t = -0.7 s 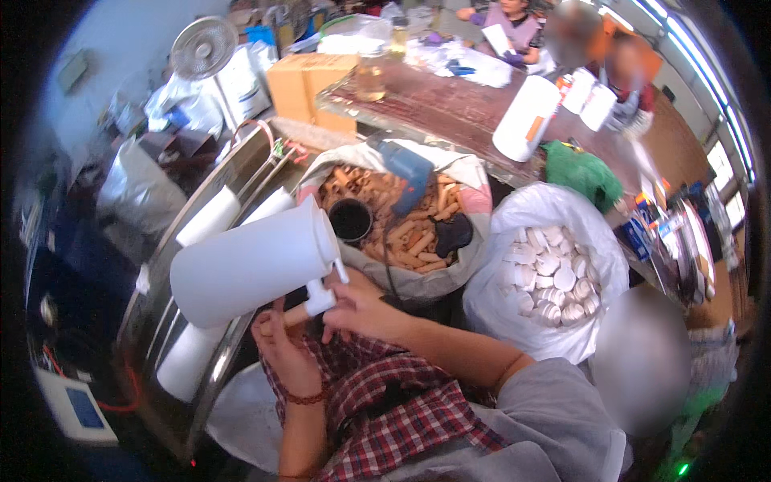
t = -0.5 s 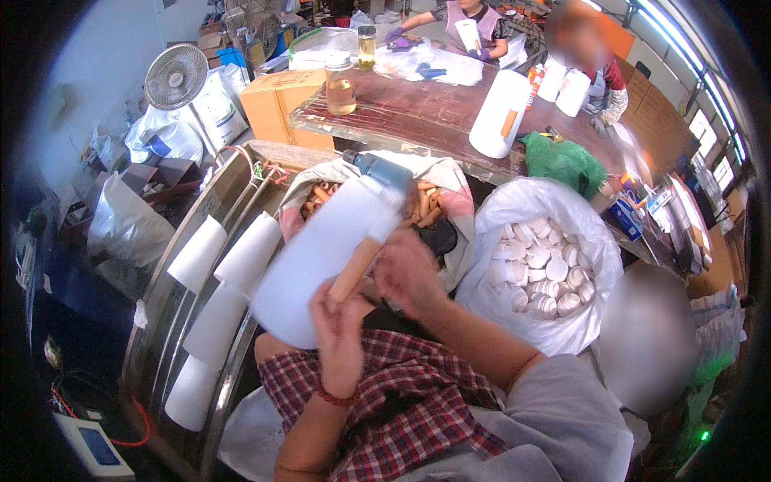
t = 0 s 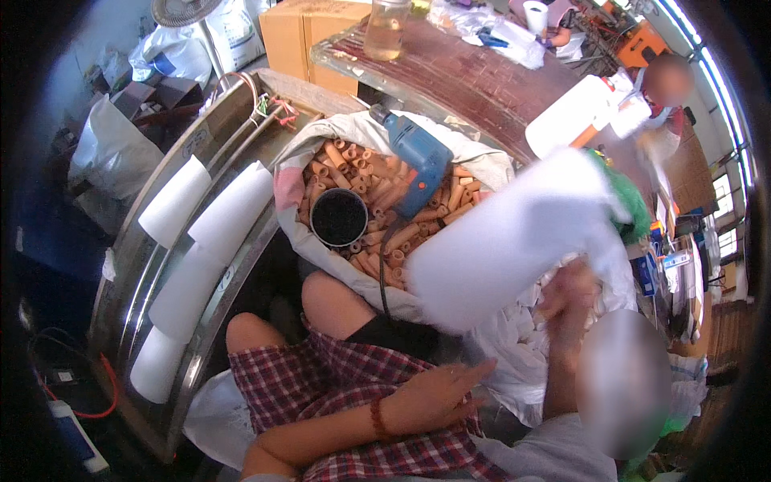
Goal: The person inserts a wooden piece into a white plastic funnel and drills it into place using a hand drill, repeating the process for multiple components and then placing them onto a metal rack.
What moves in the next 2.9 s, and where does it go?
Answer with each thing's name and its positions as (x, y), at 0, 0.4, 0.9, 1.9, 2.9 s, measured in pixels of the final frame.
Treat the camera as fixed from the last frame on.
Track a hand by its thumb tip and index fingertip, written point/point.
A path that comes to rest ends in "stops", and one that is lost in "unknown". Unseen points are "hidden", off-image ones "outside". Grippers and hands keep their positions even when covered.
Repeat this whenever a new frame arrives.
white plastic jug with wooden handle: (506, 241) (570, 155) (547, 97) (521, 97) (521, 97)
left hand: (479, 397)/(487, 361) (396, 348)/(396, 348) (386, 336)/(386, 342) (396, 178)/(402, 186) (405, 178)/(406, 186)
right hand: (566, 275)/(563, 282) (618, 180)/(613, 186) (561, 112)/(564, 116) (521, 131)/(525, 123) unknown

